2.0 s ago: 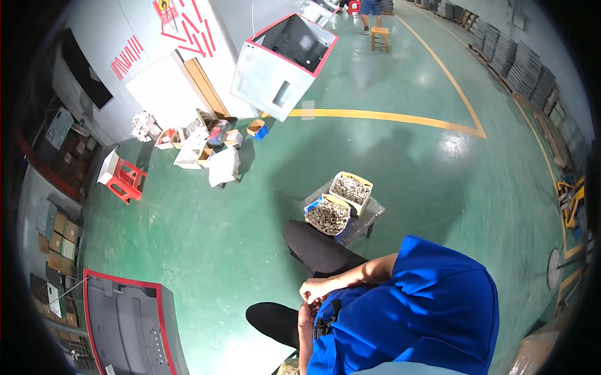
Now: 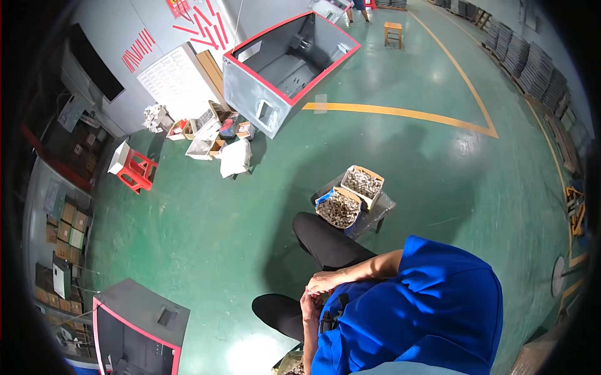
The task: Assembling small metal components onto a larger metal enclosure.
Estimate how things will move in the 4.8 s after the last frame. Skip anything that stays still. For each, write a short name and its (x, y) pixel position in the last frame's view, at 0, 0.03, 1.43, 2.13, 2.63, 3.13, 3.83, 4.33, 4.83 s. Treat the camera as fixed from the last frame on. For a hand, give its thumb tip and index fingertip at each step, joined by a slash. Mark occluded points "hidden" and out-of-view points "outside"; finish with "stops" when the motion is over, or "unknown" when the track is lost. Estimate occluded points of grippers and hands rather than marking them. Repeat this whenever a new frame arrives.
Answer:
right hand: (313, 296)/(318, 293) (313, 296)/(318, 293) (309, 293)/(319, 293) (311, 293)/(322, 292) (306, 292)/(319, 292) (304, 290)/(316, 291) stops

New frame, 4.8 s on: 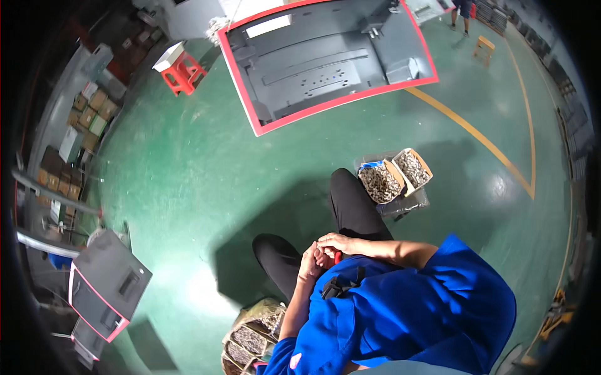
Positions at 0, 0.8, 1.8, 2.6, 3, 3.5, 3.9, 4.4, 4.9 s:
gray metal enclosure with red rim: (327, 62) (327, 62) (327, 62) (327, 62) (327, 62) (224, 139) (229, 122) (231, 118) (258, 136)
handful of small metal parts: hidden hidden hidden (316, 252) (305, 223) (264, 233) (280, 229) (300, 224) (319, 218)
left hand: (313, 242)/(316, 254) (314, 242)/(315, 253) (315, 243)/(320, 253) (310, 239)/(319, 241) (302, 216)/(312, 216) (241, 212)/(259, 216) (191, 219)/(205, 221) (290, 201)/(294, 197) (316, 197)/(323, 201)

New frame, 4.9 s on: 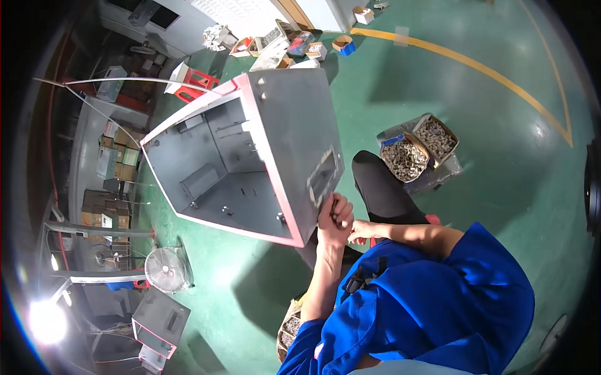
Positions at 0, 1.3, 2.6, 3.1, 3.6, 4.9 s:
gray metal enclosure with red rim: (249, 157) (167, 269) stops
handful of small metal parts: (335, 216) (303, 255) (363, 242) hidden hidden (350, 243)
left hand: (329, 195)/(336, 198) (291, 246)/(291, 242) (360, 232)/(368, 233) (361, 233)/(366, 241) (350, 232)/(353, 240) (347, 232)/(350, 241)
right hand: (348, 239)/(350, 241) (353, 236)/(354, 239) (365, 240)/(363, 237) (360, 240)/(360, 236) (350, 236)/(353, 234) (350, 234)/(352, 235)

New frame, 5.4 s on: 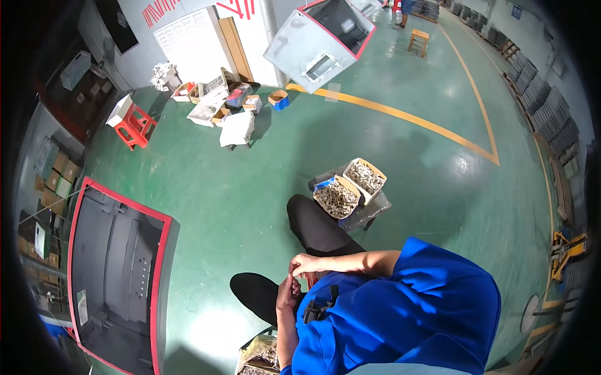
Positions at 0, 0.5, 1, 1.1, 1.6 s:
right hand: (292, 276)/(290, 274) (291, 277)/(290, 273) (292, 275)/(292, 272) (292, 274)/(292, 271) (299, 167)/(300, 164)

